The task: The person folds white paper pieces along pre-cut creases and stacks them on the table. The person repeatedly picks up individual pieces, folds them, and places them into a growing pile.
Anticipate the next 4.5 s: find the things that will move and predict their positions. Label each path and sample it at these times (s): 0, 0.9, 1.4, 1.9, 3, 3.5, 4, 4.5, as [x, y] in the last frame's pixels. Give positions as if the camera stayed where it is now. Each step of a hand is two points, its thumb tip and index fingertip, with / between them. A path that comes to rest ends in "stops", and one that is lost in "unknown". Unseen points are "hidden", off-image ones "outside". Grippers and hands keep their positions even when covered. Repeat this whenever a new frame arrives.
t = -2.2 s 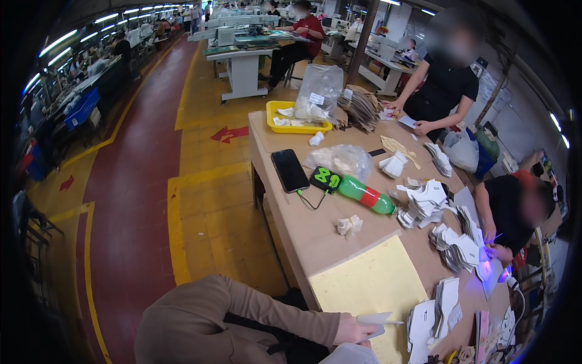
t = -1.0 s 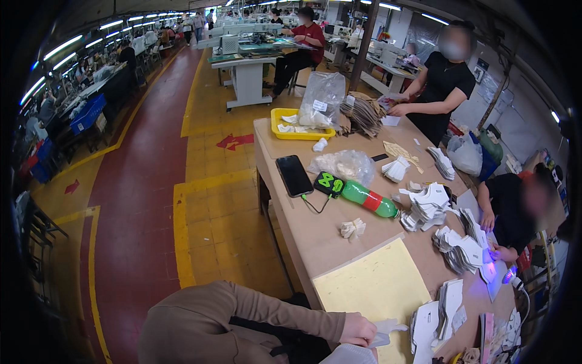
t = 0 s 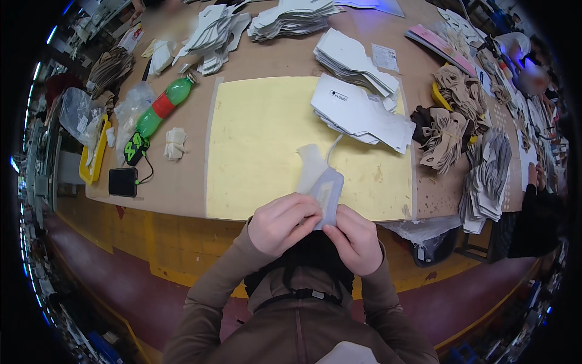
white shaped piece with translucent flap: [324, 187] [292, 174] [299, 154] [320, 158] stops
small white logo label: [325, 196] [298, 161] [285, 145] hidden [304, 153] stops
left hand: [312, 219]/[313, 210] [284, 204]/[286, 197] [293, 168]/[294, 142] [350, 178]/[355, 166] [247, 278]/[245, 275] [264, 257]/[266, 251] [310, 245]/[306, 240] [316, 245]/[310, 240]
right hand: [324, 227]/[325, 222] [300, 220]/[299, 216] [324, 239]/[319, 227] [327, 308]/[327, 306] [300, 208]/[303, 207] [296, 206]/[300, 205] [288, 209]/[293, 206] [283, 212]/[289, 210]

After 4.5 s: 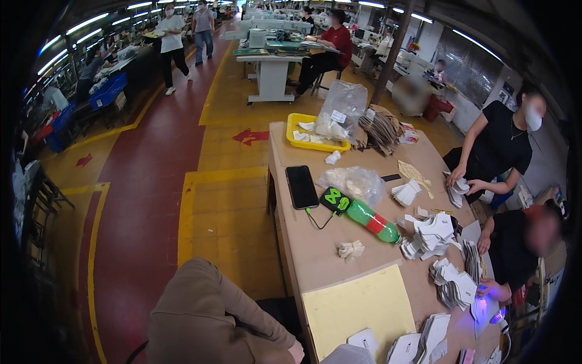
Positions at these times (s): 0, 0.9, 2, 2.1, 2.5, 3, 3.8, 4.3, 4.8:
white shaped piece with translucent flap: [363, 343] [363, 343] [351, 353] [353, 352] [356, 353] outside outside outside outside
small white logo label: [363, 343] [363, 343] [359, 341] [360, 341] [362, 344] outside outside hidden hidden
left hand: [280, 362]/[281, 356] [255, 346]/[258, 344] [335, 347]/[349, 345] [337, 348]/[347, 347] [344, 349]/[351, 348] [341, 360]/[343, 359] outside/[358, 363] outside outside
right hand: [300, 332]/[301, 335] [288, 344]/[297, 339] outside outside outside outside outside outside outside

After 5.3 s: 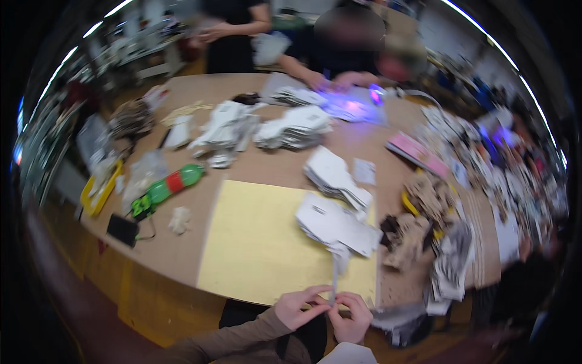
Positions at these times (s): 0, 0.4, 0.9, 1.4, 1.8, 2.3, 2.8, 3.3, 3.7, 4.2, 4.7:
white shaped piece with translucent flap: [336, 276] [333, 268] [331, 266] [335, 267] [337, 268] [330, 274] [306, 270] [310, 272] stops
left hand: [324, 310]/[328, 285] [323, 293]/[322, 266] [320, 294]/[319, 265] [318, 297]/[322, 273] [317, 298]/[323, 276] [311, 296]/[312, 280] [293, 302]/[282, 280] [301, 308]/[296, 290] [299, 306]/[290, 285] stops
right hand: [332, 304]/[337, 300] [326, 287]/[330, 282] [321, 280]/[324, 275] [326, 283]/[329, 278] [329, 283]/[332, 279] [333, 285]/[337, 281] [310, 299]/[313, 290] [315, 303]/[320, 299] [317, 302]/[319, 297] [318, 301]/[322, 297] [318, 299]/[320, 291]

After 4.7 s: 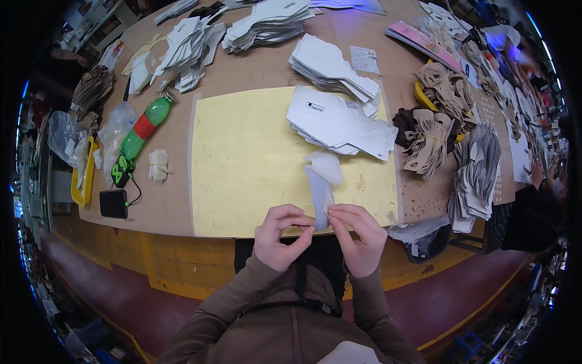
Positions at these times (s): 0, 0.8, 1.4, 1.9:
white shaped piece with translucent flap: [320, 189] [309, 208] [307, 211] [247, 241]
small white logo label: [326, 202] [333, 211] [337, 216] [344, 198]
left hand: [311, 232]/[298, 210] [315, 240]/[315, 237] [288, 223]/[287, 223] [238, 274]/[222, 273]
right hand: [332, 221]/[333, 211] [321, 242]/[321, 225] [349, 213]/[346, 212] [360, 202]/[358, 197]

